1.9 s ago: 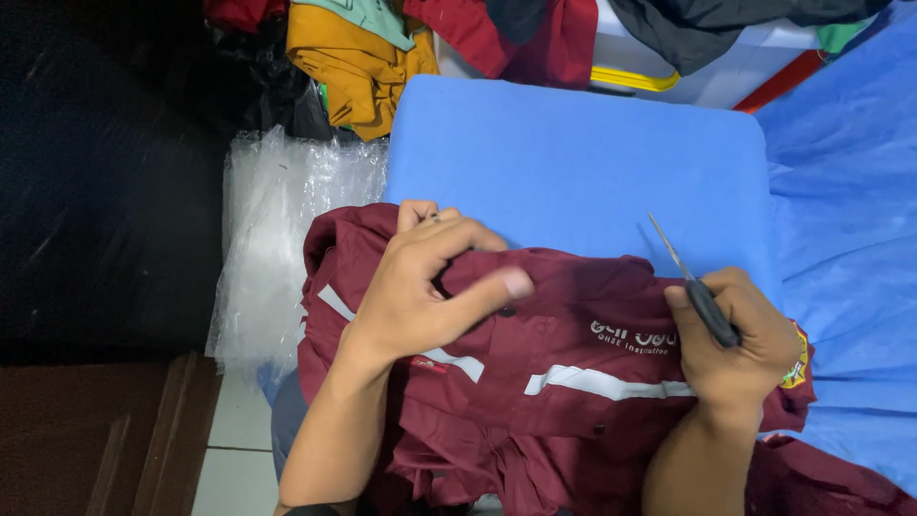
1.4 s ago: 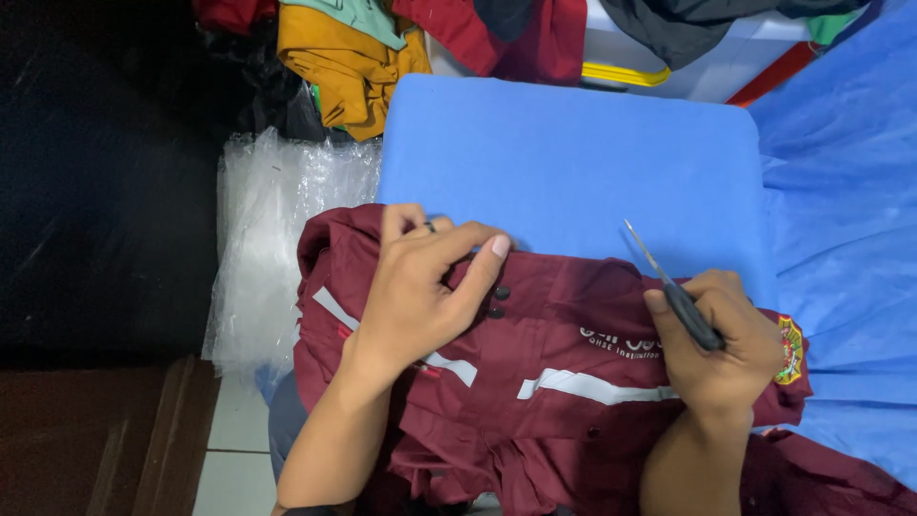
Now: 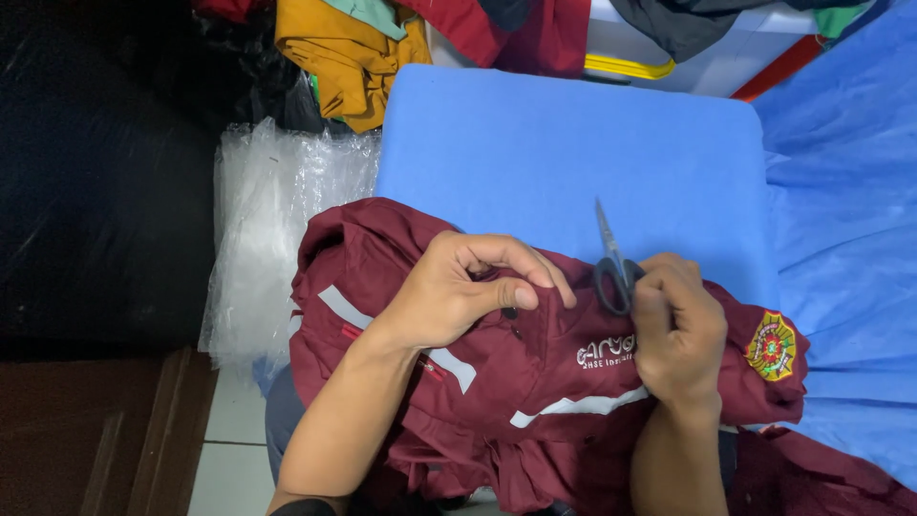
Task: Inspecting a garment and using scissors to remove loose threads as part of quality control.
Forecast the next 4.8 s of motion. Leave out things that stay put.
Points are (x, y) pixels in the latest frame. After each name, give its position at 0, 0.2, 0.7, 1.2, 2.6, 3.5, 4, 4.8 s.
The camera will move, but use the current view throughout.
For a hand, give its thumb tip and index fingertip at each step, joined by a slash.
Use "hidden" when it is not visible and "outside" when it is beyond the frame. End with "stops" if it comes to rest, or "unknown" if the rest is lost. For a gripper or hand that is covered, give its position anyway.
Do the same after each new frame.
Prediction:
black-handled scissors: (613, 262) (644, 249) (707, 332) (589, 346) (589, 332) (661, 320) (696, 267) (639, 269)
left hand: (546, 303)/(555, 291) (549, 304)/(559, 291) (539, 277)/(533, 261) (539, 279)/(540, 268) (544, 272)/(544, 266) (545, 278)/(546, 275) (545, 296)/(539, 296) (504, 271)/(509, 266)
right hand: (635, 275)/(636, 315) (610, 285)/(623, 295) (640, 383)/(658, 356) (580, 367)/(634, 380) (582, 351)/(632, 375) (638, 334)/(646, 360) (736, 333)/(736, 294) (606, 286)/(658, 327)

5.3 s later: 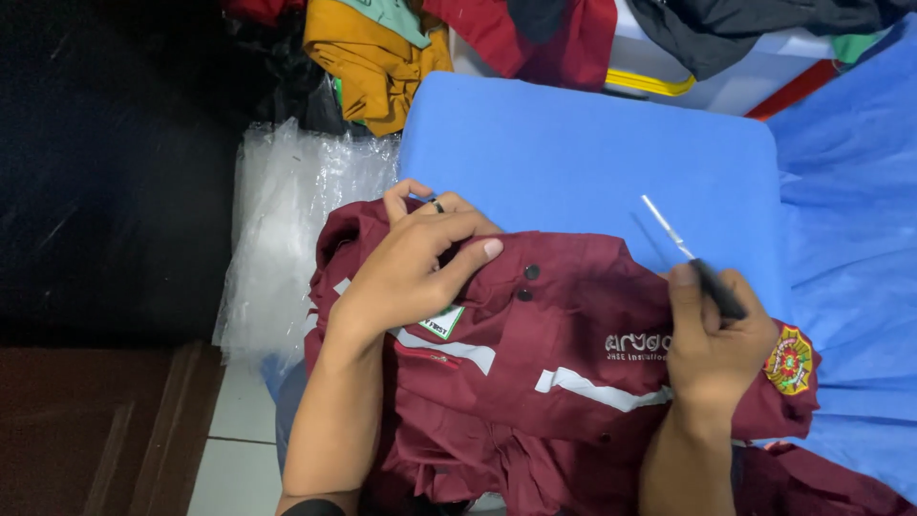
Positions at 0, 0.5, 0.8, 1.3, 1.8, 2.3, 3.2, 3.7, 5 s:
maroon work shirt: (542, 361) (546, 369) (554, 383) (553, 383) stops
black-handled scissors: (698, 265) (762, 287) (654, 331) (667, 314) (638, 360) (681, 316) (660, 303) (661, 307) (643, 315)
left hand: (497, 243)/(495, 265) (530, 264)/(520, 276) (590, 316)/(580, 327) (517, 294)/(441, 285) (553, 290)/(511, 308) (548, 259)/(558, 253) (578, 325)/(589, 290) (584, 291)/(580, 304) (553, 305)/(525, 304)
right hand: (686, 265)/(713, 335) (759, 311)/(725, 287) (642, 337)/(657, 359) (651, 313)/(701, 366) (589, 360)/(669, 398) (657, 306)/(637, 309) (623, 299)/(640, 308) (622, 301)/(659, 337) (609, 306)/(668, 359)

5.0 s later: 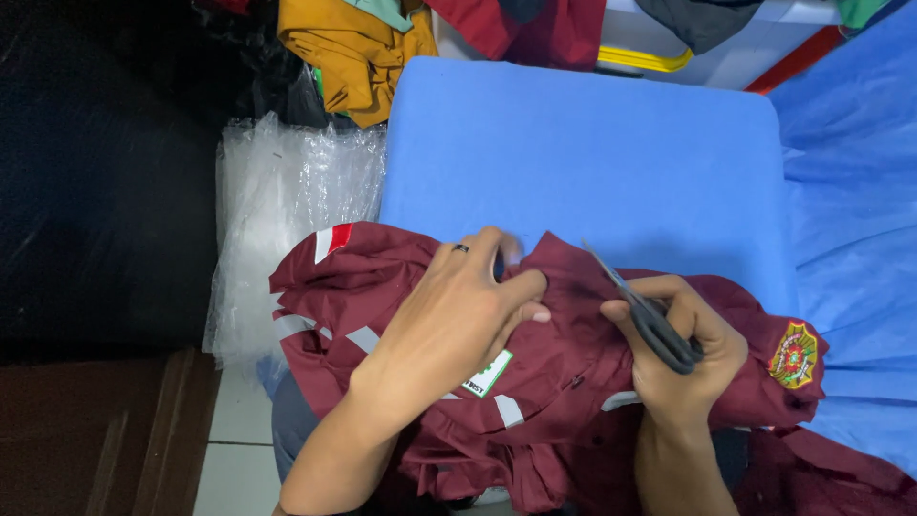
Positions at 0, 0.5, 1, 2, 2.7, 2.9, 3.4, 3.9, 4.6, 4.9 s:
maroon work shirt: (542, 387) (545, 380) (547, 377) (540, 375) (535, 371) stops
black-handled scissors: (642, 310) (641, 304) (657, 313) (617, 292) (651, 331) (621, 353) (592, 334) stops
left hand: (547, 304)/(517, 304) (555, 297)/(583, 279) (570, 304)/(544, 297) (545, 293)/(553, 283) (538, 264)/(545, 272) (543, 266)/(549, 274) (537, 257)/(541, 274) (538, 268)/(547, 279) (532, 280)/(550, 281) (531, 281)/(547, 282)
right hand: (606, 301)/(669, 356) (608, 299)/(668, 349) (619, 309)/(687, 356) (618, 317)/(625, 354) (617, 332)/(650, 329) (618, 370)/(661, 379) (597, 354)/(651, 374) (597, 356)/(657, 382) (601, 353)/(653, 373) (602, 355)/(657, 374)

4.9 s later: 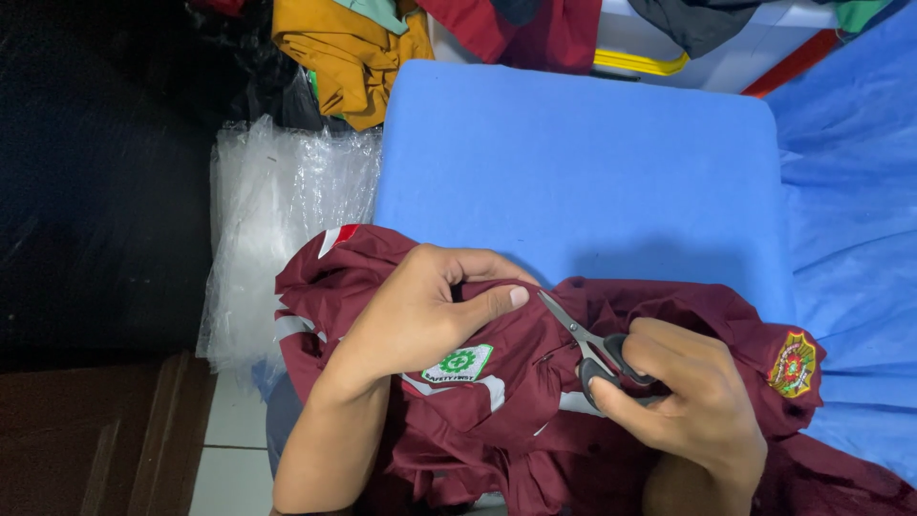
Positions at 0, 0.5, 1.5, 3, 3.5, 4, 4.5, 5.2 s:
maroon work shirt: (527, 377) (528, 378) (527, 379) (533, 400) (531, 396) (528, 392) (529, 402) (524, 385)
black-handled scissors: (589, 343) (591, 343) (734, 294) (603, 282) (687, 269) (616, 188) (585, 194) (585, 194)
left hand: (525, 290)/(542, 291) (521, 290)/(540, 294) (518, 294)/(487, 266) (481, 342)/(546, 386) (460, 276)/(533, 277) (466, 349)/(459, 354) (547, 383)/(492, 322) (465, 273)/(459, 293)
right hand: (597, 364)/(653, 384) (598, 365)/(657, 383) (747, 314)/(654, 330) (576, 360)/(645, 339) (636, 331)/(698, 326) (617, 230)/(610, 233) (588, 273)/(588, 243) (751, 362)/(754, 365)

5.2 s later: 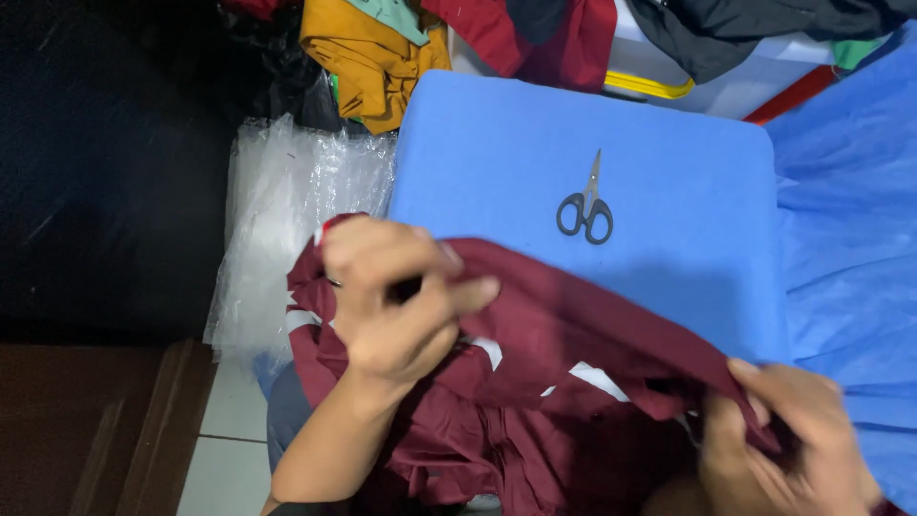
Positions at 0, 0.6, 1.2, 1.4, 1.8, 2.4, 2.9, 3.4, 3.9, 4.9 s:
maroon work shirt: (530, 376) (512, 379) (510, 372) (513, 373) (517, 384) (520, 371) (522, 369) (529, 369) (524, 382) (521, 376)
left hand: (484, 263)/(478, 282) (536, 268)/(466, 320) (554, 298)/(547, 259) (539, 320)/(551, 257) (584, 377)/(568, 206) (531, 343)/(516, 197) (539, 320)/(529, 184) (582, 298)/(527, 282) (577, 338)/(558, 338) (566, 313)/(568, 313)
right hand: (744, 367)/(747, 369) (623, 398)/(629, 409) (591, 379)/(611, 373) (593, 377)/(607, 370) (595, 352)/(612, 359) (627, 306)/(619, 324) (620, 313)/(614, 324) (563, 361)/(617, 317) (574, 357)/(571, 348) (596, 328)/(600, 320)

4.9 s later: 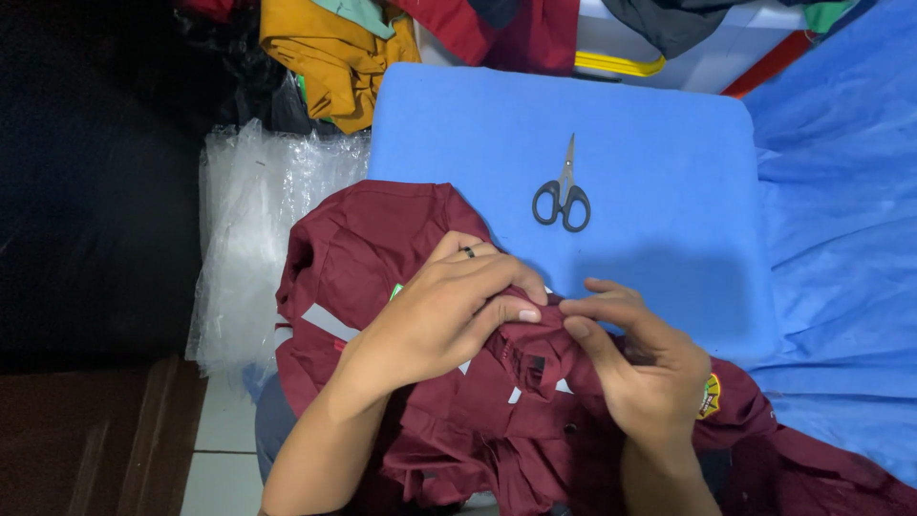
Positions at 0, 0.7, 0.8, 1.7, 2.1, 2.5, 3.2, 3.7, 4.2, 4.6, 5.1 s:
maroon work shirt: (494, 373) (496, 376) (497, 376) (478, 380) (472, 386) (479, 377) (473, 364) (477, 366) (479, 370) (482, 366) (474, 365)
black-handled scissors: (565, 188) (565, 188) (565, 188) (565, 188) (561, 190) (581, 240) (592, 306) (593, 317) (595, 312) (620, 340) (608, 327)
left hand: (534, 305)/(538, 305) (539, 334)/(530, 321) (540, 334)/(540, 324) (529, 324)/(537, 313) (526, 314)/(535, 309) (533, 309)/(542, 292) (527, 304)/(533, 298) (532, 307)/(533, 307) (531, 310)/(535, 310) (552, 321)/(559, 313) (526, 312)/(536, 306)
right hand: (571, 317)/(574, 309) (551, 334)/(554, 326) (552, 335)/(557, 327) (642, 288)/(625, 297) (547, 201)/(591, 226) (585, 266)/(617, 258) (614, 334)/(629, 312) (603, 343)/(625, 329) (611, 339)/(628, 331) (622, 366)/(642, 354) (619, 357)/(653, 341)

